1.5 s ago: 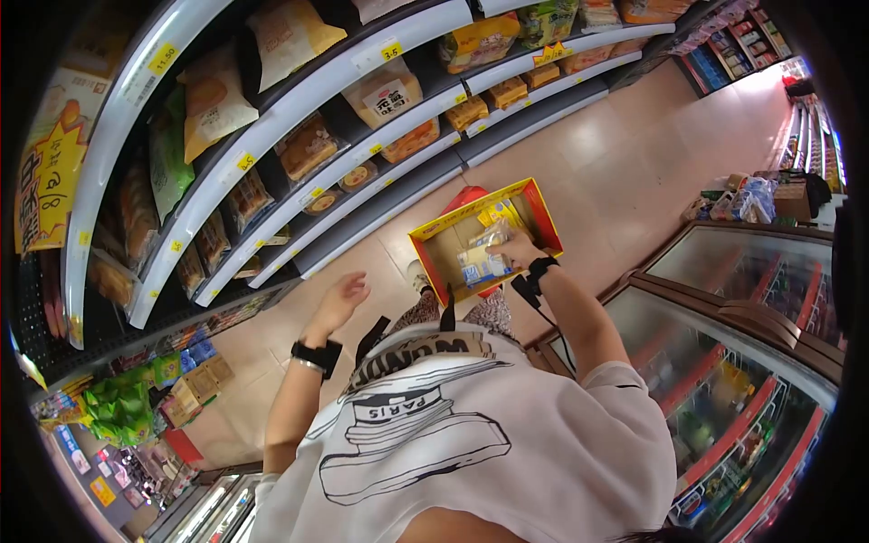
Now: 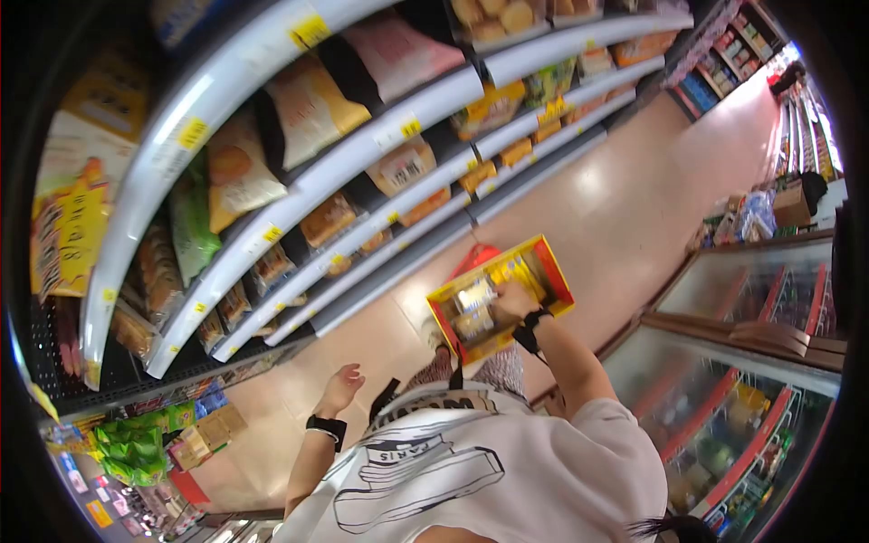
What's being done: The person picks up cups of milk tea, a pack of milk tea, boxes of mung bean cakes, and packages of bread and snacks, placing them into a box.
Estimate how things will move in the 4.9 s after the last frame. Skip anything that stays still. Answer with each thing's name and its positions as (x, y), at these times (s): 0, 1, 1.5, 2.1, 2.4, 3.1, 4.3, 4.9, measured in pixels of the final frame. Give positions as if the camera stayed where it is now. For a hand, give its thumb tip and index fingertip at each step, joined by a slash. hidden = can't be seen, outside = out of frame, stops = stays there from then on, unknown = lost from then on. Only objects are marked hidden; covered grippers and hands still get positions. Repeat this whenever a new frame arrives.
clear and blue bread package: hidden outside outside (186, 17) outside (651, 217) (639, 298) (598, 292)
clear and blue bread package: hidden hidden hidden hidden (150, 12) hidden outside (174, 51)
left hand: (363, 378)/(357, 366) (293, 356)/(283, 338) (310, 375)/(301, 361) (319, 371)/(310, 356) (292, 360)/(283, 335) outside outside unknown
right hand: (492, 301)/(494, 292) outside outside (164, 5)/outside outside (702, 236)/(670, 195) (672, 312)/(664, 290) (617, 296)/(627, 275)

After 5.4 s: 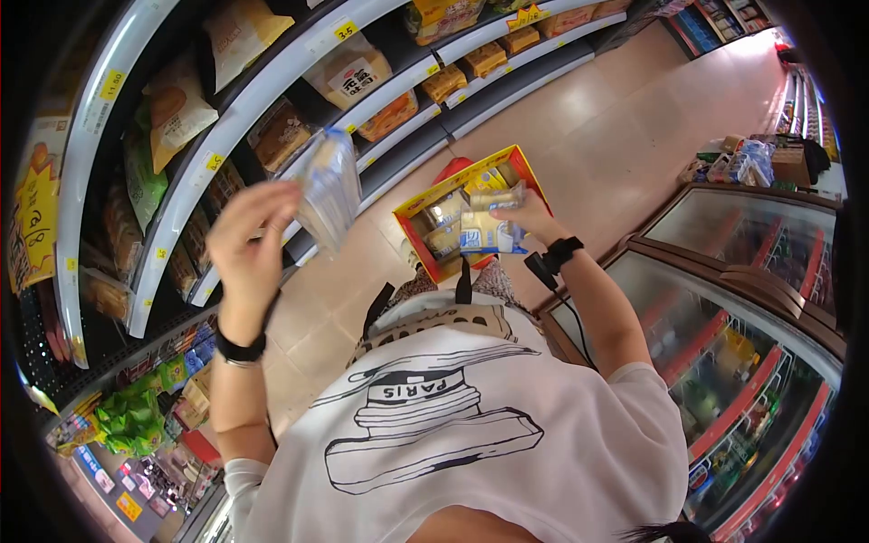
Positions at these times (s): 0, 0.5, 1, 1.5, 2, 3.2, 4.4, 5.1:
clear and blue bread package: (492, 224) (445, 233) (448, 232) (454, 202) hidden hidden hidden hidden
clear and blue bread package: (326, 187) (365, 249) (380, 254) (439, 243) (448, 221) stops
left hand: (288, 204)/(293, 192) (342, 263)/(344, 257) (358, 263)/(360, 256) (395, 229)/(404, 227) (359, 283)/(361, 277) (360, 296)/(360, 290) (326, 403)/(328, 400) (186, 390)/(182, 381)
right hand: (496, 208)/(508, 185) (445, 222)/(453, 205) (454, 222)/(474, 207) (446, 227)/(433, 229) (451, 220)/(463, 211) (491, 233)/(494, 223) (410, 296)/(413, 291) (178, 344)/(169, 340)

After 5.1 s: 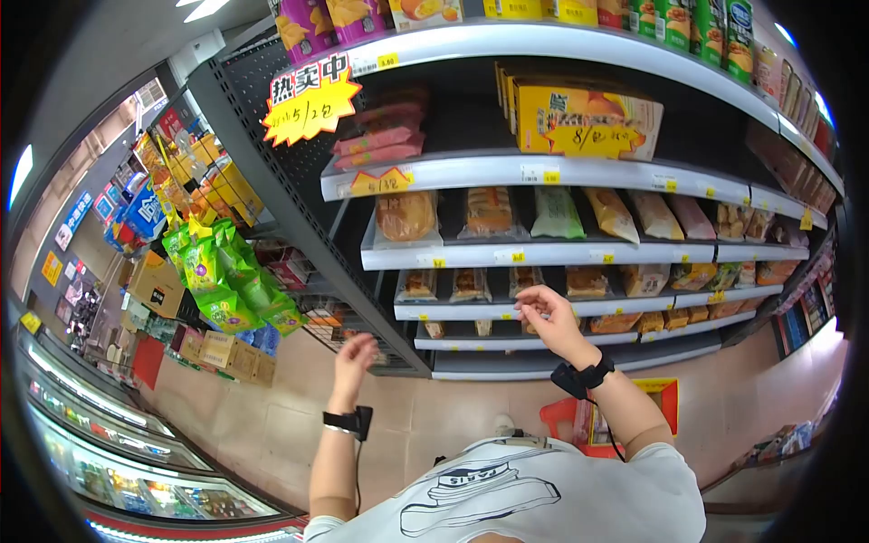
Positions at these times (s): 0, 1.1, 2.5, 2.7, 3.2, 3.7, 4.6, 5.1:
pink sachima snack packs: (376, 145) (380, 139) (642, 392) (654, 403) (649, 408) stops
left hand: (368, 345)/(369, 336) (359, 132)/(355, 126) (628, 374)/(637, 364) (613, 355)/(620, 346) (552, 363)/(553, 358) (541, 378)/(544, 371) (524, 290)/(531, 285) (393, 180)/(400, 160)
right hand: (524, 311)/(519, 300) (395, 135)/(399, 118) (647, 402)/(640, 397) (661, 410)/(656, 409) (651, 412)/(644, 418) (640, 417)/(633, 421) (625, 352)/(629, 348) (461, 180)/(450, 154)

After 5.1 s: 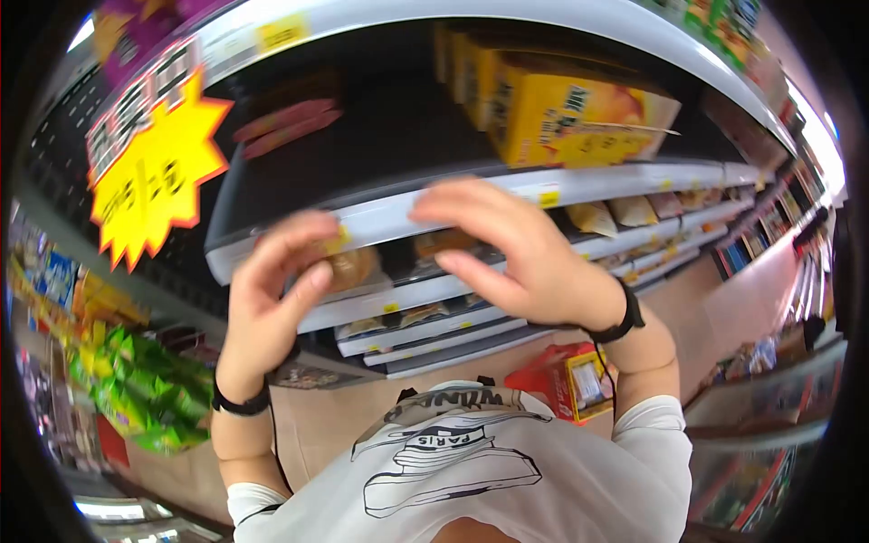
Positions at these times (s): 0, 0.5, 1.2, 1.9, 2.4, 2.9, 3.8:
pink sachima snack packs: (288, 125) (297, 120) (298, 140) (309, 150) (326, 202) (476, 322) (628, 373)
left hand: (329, 274)/(329, 227) (207, 165)/(195, 132) (184, 148)/(227, 136) (213, 172)/(236, 155) (241, 213)/(253, 208) (463, 321)/(451, 298) (582, 350)/(578, 345)
right hand: (453, 259)/(430, 217) (320, 103)/(332, 83) (308, 103)/(323, 113) (342, 129)/(347, 129) (382, 226)/(387, 173) (523, 351)/(506, 316) (639, 372)/(634, 373)

